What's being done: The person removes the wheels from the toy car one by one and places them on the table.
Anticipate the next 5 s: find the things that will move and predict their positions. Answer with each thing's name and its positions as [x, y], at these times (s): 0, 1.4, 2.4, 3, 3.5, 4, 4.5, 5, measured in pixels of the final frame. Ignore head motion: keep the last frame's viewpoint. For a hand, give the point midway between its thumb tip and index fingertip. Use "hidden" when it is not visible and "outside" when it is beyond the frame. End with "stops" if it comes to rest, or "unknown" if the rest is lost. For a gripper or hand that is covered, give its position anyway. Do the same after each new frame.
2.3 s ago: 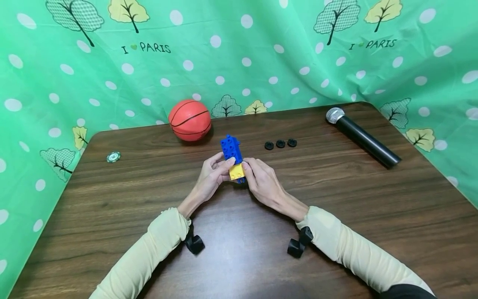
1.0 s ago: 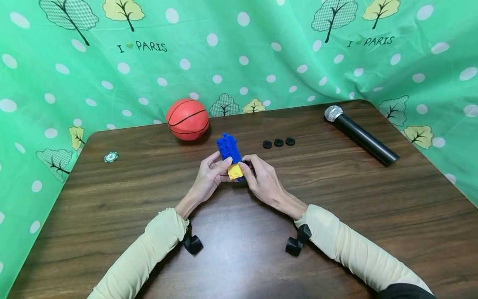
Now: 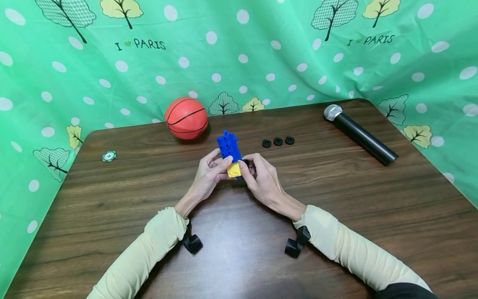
small black toy wheel: [248, 164] [247, 163] [249, 160] [252, 157] [264, 155] [270, 152] [286, 147] [298, 140]
right hand: [248, 163] [249, 161] [250, 158] [252, 156] [263, 155] [274, 150] [290, 147] [304, 139]

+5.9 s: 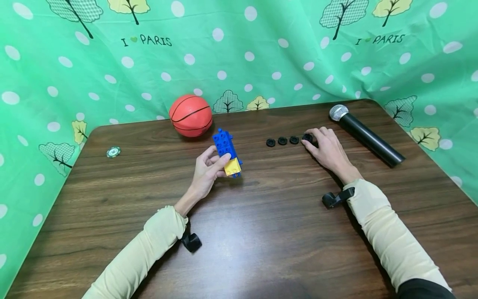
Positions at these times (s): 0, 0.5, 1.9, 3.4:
blue and yellow toy car: [227, 154] [227, 154] [236, 175] [225, 159]
left hand: [235, 153] [235, 153] [244, 172] [217, 159]
right hand: [314, 137] [313, 138] [259, 171] [249, 156]

